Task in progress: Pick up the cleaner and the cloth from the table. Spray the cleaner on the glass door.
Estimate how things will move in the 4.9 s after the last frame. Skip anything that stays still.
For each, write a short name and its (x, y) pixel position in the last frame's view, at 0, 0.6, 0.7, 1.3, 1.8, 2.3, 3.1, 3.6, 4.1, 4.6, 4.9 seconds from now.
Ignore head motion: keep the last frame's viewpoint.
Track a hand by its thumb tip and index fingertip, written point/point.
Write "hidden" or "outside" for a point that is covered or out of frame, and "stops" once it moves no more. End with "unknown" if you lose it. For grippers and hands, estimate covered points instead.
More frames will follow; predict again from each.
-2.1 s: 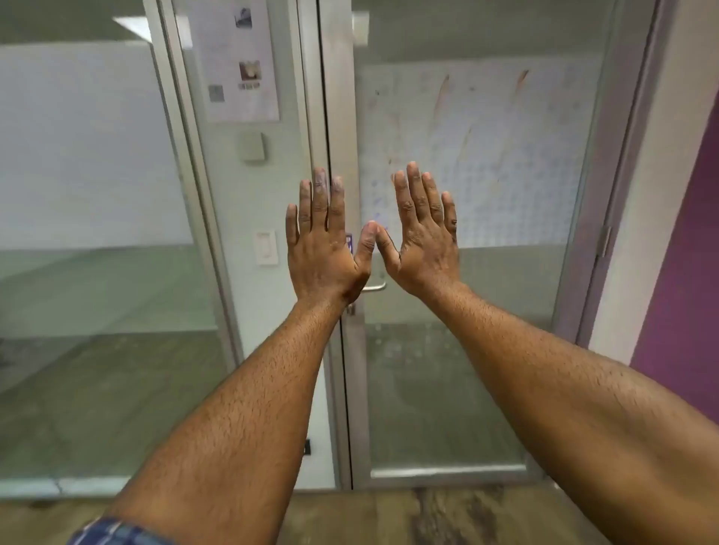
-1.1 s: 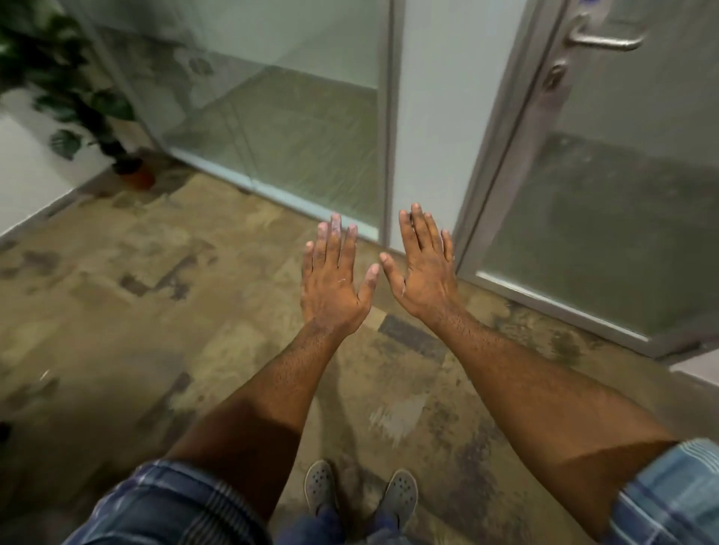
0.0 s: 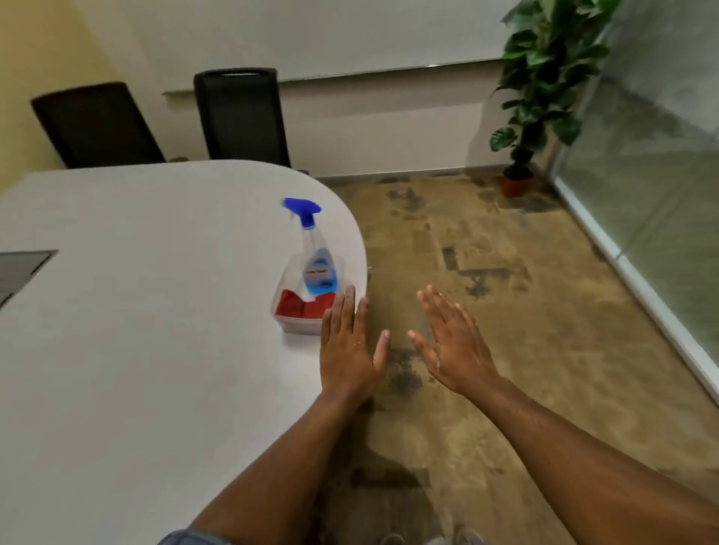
clear spray bottle with blue trigger head: (313, 249) (313, 249) (313, 249) (310, 244) (310, 238) (330, 195) outside hidden hidden hidden hidden
left hand: (382, 327)/(356, 292) (330, 287)/(286, 274) (331, 283)/(284, 272) (331, 292)/(281, 278) (331, 275)/(281, 261) (353, 228)/(294, 212) outside/(643, 249) unknown
right hand: (409, 330)/(419, 290) (325, 269)/(332, 250) (320, 261)/(328, 241) (295, 244)/(294, 229) (296, 233)/(292, 218) (305, 195)/(298, 170) outside unknown

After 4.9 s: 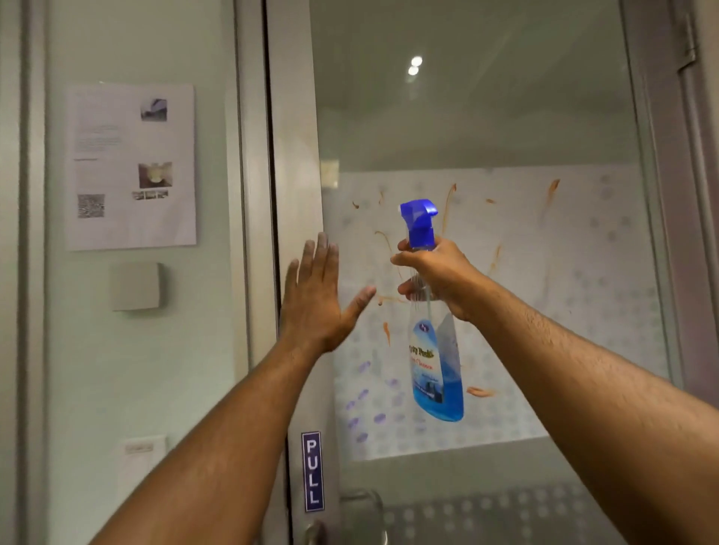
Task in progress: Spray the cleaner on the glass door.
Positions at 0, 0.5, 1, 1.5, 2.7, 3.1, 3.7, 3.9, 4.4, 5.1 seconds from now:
clear spray bottle with blue trigger head: (429, 315) (415, 296) (420, 291) (501, 275) (669, 325) (574, 329) (450, 387) (450, 421) (479, 464) (656, 396)
left hand: (368, 286)/(328, 239) (340, 278)/(310, 243) (339, 279)/(310, 243) (342, 278)/(307, 245) (363, 285)/(322, 253) (360, 285)/(321, 254) (333, 284)/(321, 252) (332, 285)/(320, 252) (333, 286)/(321, 254) (340, 286)/(322, 254)
right hand: (391, 257)/(401, 248) (382, 243)/(394, 236) (383, 245)/(398, 235) (470, 228)/(480, 223) (643, 283)/(652, 278) (538, 288)/(539, 281) (417, 343)/(420, 333) (413, 381)/(414, 366) (447, 413)/(445, 400) (628, 349)/(633, 343)

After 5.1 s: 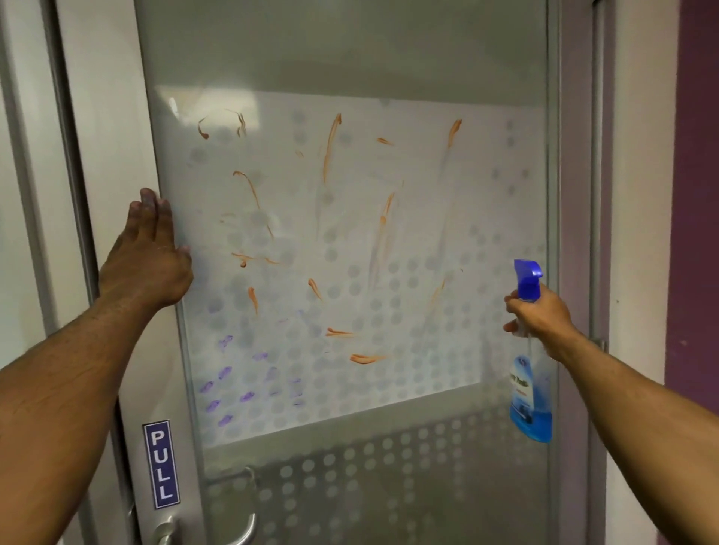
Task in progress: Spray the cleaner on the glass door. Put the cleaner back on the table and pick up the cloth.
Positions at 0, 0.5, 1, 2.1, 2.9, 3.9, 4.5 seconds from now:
clear spray bottle with blue trigger head: (529, 354) (496, 412) (382, 473) outside hidden hidden hidden
left hand: (186, 243)/(159, 200) (193, 242)/(160, 201) (193, 256)/(161, 214) outside unknown
right hand: (510, 308)/(515, 302) (476, 368)/(476, 357) (354, 430)/(358, 407) outside unknown

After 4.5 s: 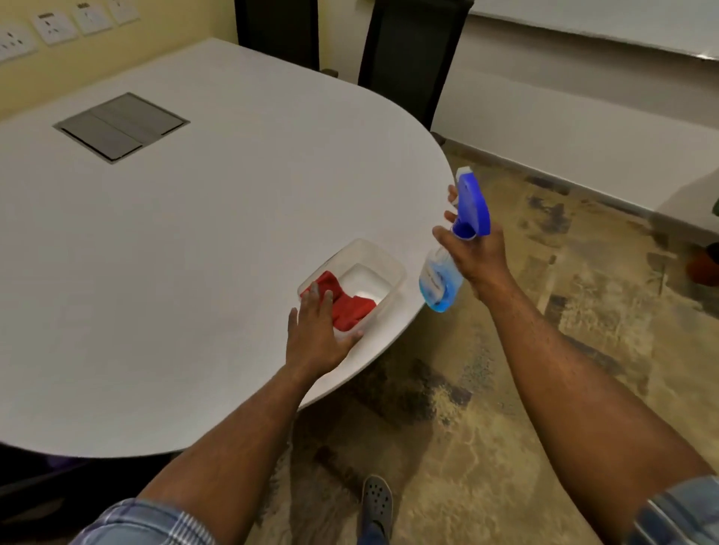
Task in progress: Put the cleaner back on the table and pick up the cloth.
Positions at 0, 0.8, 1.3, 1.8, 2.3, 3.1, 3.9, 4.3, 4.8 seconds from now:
clear spray bottle with blue trigger head: (454, 245) (405, 220) stops
red cloth: (342, 305) (342, 305) (342, 305) (346, 315) (345, 311) (329, 282) (345, 264) (418, 342) outside
left hand: (363, 325)/(327, 287) (355, 320)/(315, 289) (348, 310)/(317, 289) (337, 294)/(336, 281) (341, 283)/(340, 274) (321, 289)/(322, 290) (319, 222)/(326, 217) (358, 286)/(367, 286) outside
right hand: (435, 229)/(454, 199) (386, 203)/(401, 190) (391, 249)/(409, 244) (359, 305)/(365, 303) (359, 298)/(362, 291) (332, 295)/(330, 285) (382, 243)/(386, 227) (475, 330)/(483, 317) outside

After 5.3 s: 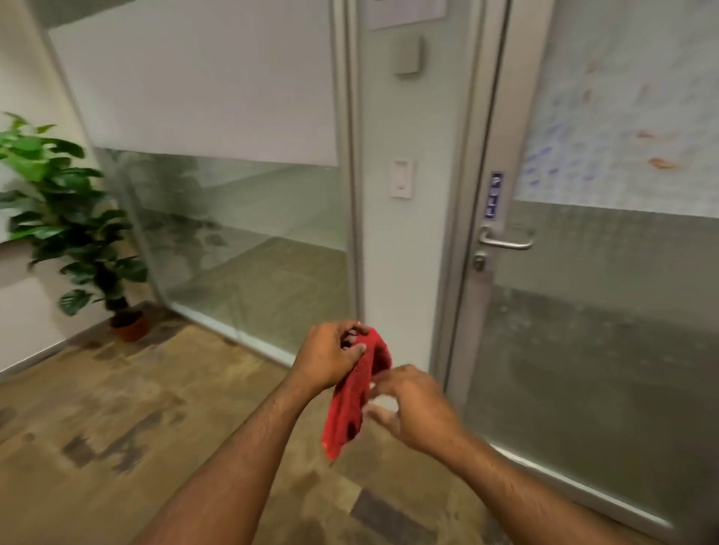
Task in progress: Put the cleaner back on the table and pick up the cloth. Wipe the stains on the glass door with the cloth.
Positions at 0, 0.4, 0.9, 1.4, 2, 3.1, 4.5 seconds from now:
red cloth: (354, 391) (593, 355) (685, 266) (680, 122) outside outside outside
left hand: (372, 346)/(378, 330) (576, 300)/(579, 280) (646, 266)/(648, 270) (640, 87)/(615, 106) outside outside outside
right hand: (376, 401)/(379, 383) (580, 306)/(581, 295) outside outside outside outside outside

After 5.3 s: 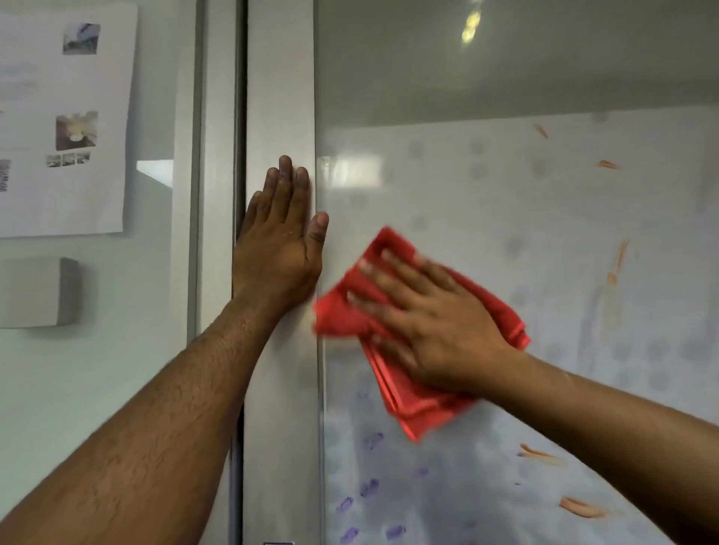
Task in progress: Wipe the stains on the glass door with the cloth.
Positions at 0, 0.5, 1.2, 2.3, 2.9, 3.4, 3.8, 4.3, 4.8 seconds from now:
red cloth: (416, 331) (449, 412) (427, 379) (450, 465) (406, 507) outside (447, 489) (458, 472) (518, 466)
left hand: (316, 214)/(295, 167) (322, 270)/(297, 220) (320, 306)/(294, 257) (313, 371)/(284, 328) (313, 373)/(285, 330) (314, 372)/(285, 331) (313, 373)/(284, 331) (315, 375)/(284, 329) (368, 352)/(330, 299)
right hand: (376, 328)/(357, 284) (419, 377)/(389, 339) (384, 366)/(375, 319) (422, 440)/(421, 392) (370, 513)/(360, 459) outside (421, 474)/(418, 420) (437, 478)/(432, 420) (487, 454)/(481, 396)

